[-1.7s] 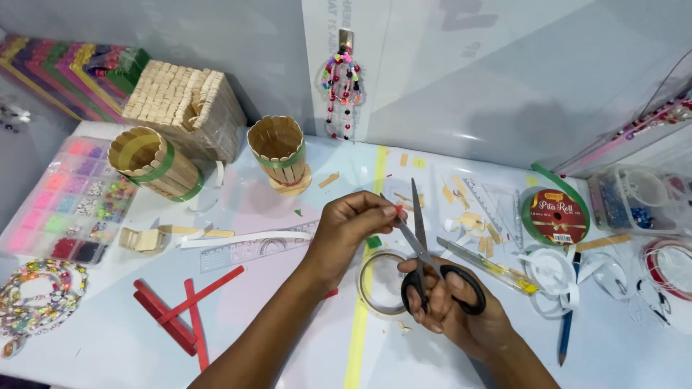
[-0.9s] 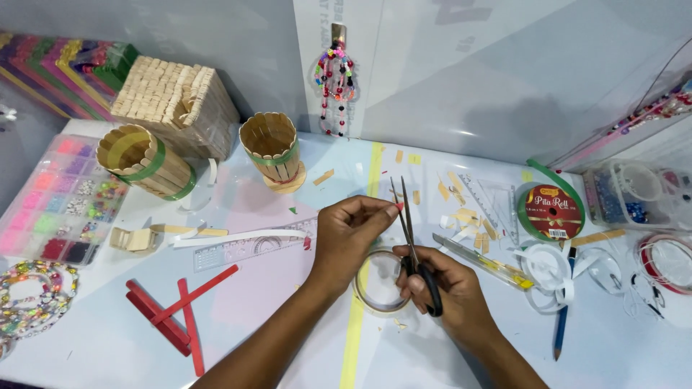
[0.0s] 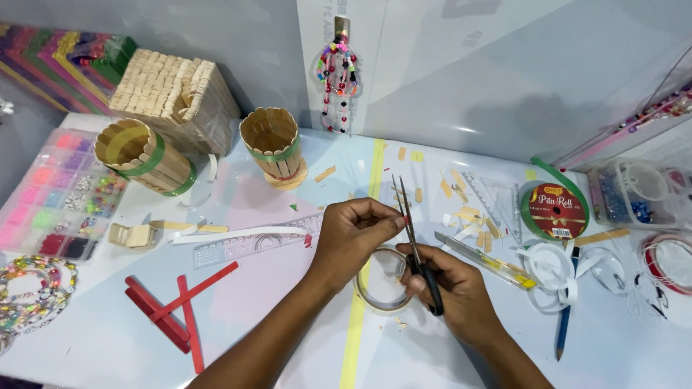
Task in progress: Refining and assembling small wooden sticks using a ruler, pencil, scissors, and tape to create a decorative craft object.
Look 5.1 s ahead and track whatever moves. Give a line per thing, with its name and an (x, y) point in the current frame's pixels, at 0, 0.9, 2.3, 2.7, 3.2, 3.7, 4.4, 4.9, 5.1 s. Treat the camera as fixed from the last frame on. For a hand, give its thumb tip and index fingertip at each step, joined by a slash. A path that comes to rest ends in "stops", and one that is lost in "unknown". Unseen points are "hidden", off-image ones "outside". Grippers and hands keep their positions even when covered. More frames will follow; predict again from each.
black-handled scissors: (416, 254) (416, 252) (433, 243) (419, 248) (422, 249) (420, 251) (421, 249) (419, 247) (474, 224)
small red stick piece: (405, 220) (406, 218) (424, 208) (410, 217) (411, 218) (412, 218) (411, 217) hidden hidden
left hand: (404, 220)/(402, 221) (393, 209)/(404, 218) (363, 189)/(365, 187) (404, 216)/(402, 218) (407, 221)/(408, 224) (408, 224)/(407, 230) (409, 224)/(409, 228) (405, 217)/(403, 222) (402, 229)/(397, 237)
right hand: (410, 278)/(401, 247) (411, 277)/(404, 245) (424, 269)/(419, 236) (409, 277)/(408, 241) (411, 276)/(407, 241) (412, 279)/(407, 243) (413, 275)/(406, 245) (410, 280)/(409, 238) (462, 255)/(473, 227)

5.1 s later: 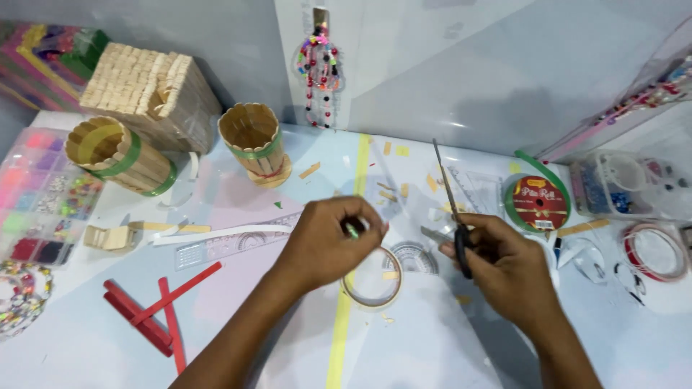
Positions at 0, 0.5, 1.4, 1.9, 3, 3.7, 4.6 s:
black-handled scissors: (456, 219) (483, 266) (498, 287) hidden hidden hidden (484, 268)
thin roll of tape: (372, 277) (372, 277) (322, 252) (292, 223) stops
clear plastic ruler: (240, 242) (240, 242) (240, 242) (240, 242) (206, 238) (167, 165) (480, 183)
left hand: (385, 227)/(380, 235) (358, 251)/(349, 260) (384, 254)/(374, 254) (383, 264)/(373, 267) (357, 262)/(346, 270) (372, 263)/(367, 266) (368, 262)/(367, 267)
right hand: (446, 251)/(456, 222) (499, 300)/(498, 264) (525, 290)/(517, 270) (416, 263)/(417, 243) (244, 228)/(239, 225) (200, 185)/(208, 171) (479, 180)/(509, 172)

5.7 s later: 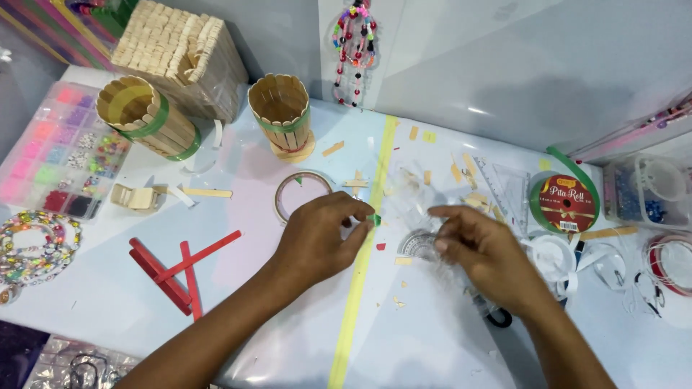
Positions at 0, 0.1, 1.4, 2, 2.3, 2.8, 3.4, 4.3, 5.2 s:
clear plastic ruler: (438, 232) (416, 251) (393, 243) (426, 250) (430, 249) (419, 232) (398, 249) stops
left hand: (363, 224)/(369, 217) (355, 209)/(360, 201) (366, 244)/(378, 193) (403, 315)/(405, 254) (394, 301)/(398, 258) (377, 278)/(378, 238) (375, 252)/(390, 220) (373, 246)/(385, 228) (373, 246)/(380, 236)
right hand: (441, 247)/(431, 214) (419, 259)/(408, 236) (391, 277)/(404, 251) (422, 249)/(425, 233) (424, 242)/(428, 229) (411, 258)/(426, 234) (398, 272)/(407, 241) (399, 269)/(406, 239) (399, 264)/(404, 239)

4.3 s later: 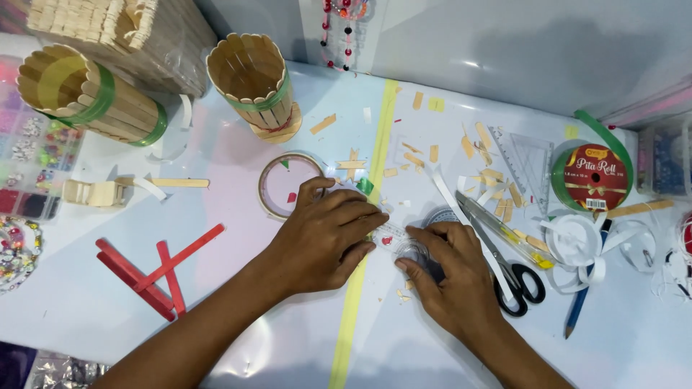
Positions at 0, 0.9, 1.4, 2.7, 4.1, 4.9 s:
blue pencil: (585, 283) (585, 283) (585, 283) (671, 284) (437, 261) (435, 258)
right hand: (402, 262)/(410, 228) (402, 258)/(407, 229) (404, 262)/(411, 230) (625, 292)/(623, 285) (414, 270)/(427, 237) (414, 269)/(427, 239)

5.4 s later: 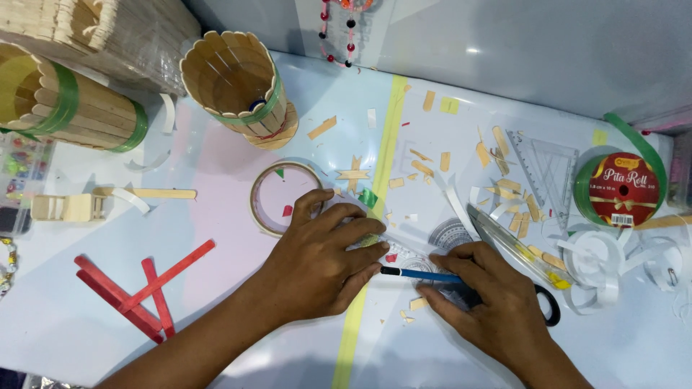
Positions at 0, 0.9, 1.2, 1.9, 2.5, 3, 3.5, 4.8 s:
clear plastic ruler: (408, 260) (404, 261) (401, 260) (398, 258) (393, 254) (404, 264) (406, 266) (396, 260)
blue pencil: (443, 278) (493, 293) (485, 296) (468, 277) (421, 293) (467, 308) (482, 318) (442, 289)
right hand: (420, 289)/(434, 257) (419, 271)/(411, 261) (413, 271)/(406, 259) (402, 269)/(397, 262) (384, 271)/(392, 272) (434, 264)/(425, 240) (446, 273)/(421, 240) (401, 276)/(400, 267)

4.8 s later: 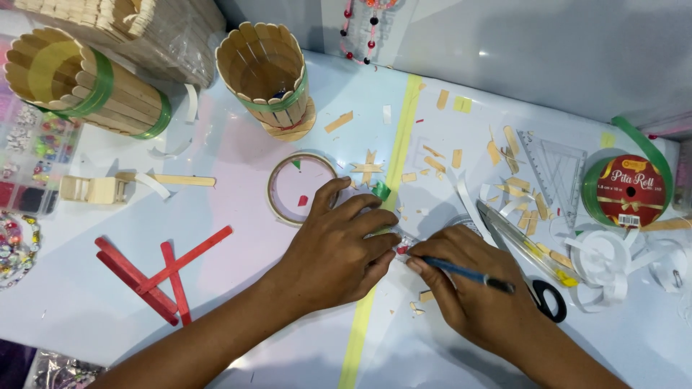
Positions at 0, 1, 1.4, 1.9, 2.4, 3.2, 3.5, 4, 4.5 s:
small red stick piece: (402, 250) (402, 250) (402, 250) (402, 250) (402, 250) (402, 250) (396, 248) (379, 254) (378, 252)
clear plastic ruler: (409, 251) (409, 252) (410, 253) (413, 256) (404, 255) (452, 218) (451, 219) (435, 234) (401, 253)
blue pencil: (460, 270) (468, 244) (471, 252) (518, 288) (434, 276) (485, 242) (482, 244) (463, 259) (430, 273)
left hand: (395, 249)/(394, 241) (394, 250)/(396, 243) (395, 248)/(395, 244) (381, 248)/(386, 243) (365, 253)/(386, 223) (394, 253)/(387, 241) (394, 244)/(387, 248) (356, 253)/(361, 256) (366, 258)/(390, 219)
right hand: (414, 264)/(413, 257) (418, 255)/(415, 244) (418, 257)/(415, 248) (463, 250)/(450, 234) (403, 277)/(416, 242) (452, 241)/(481, 203) (447, 242)/(478, 206) (430, 258)/(453, 224) (405, 281)/(414, 237)

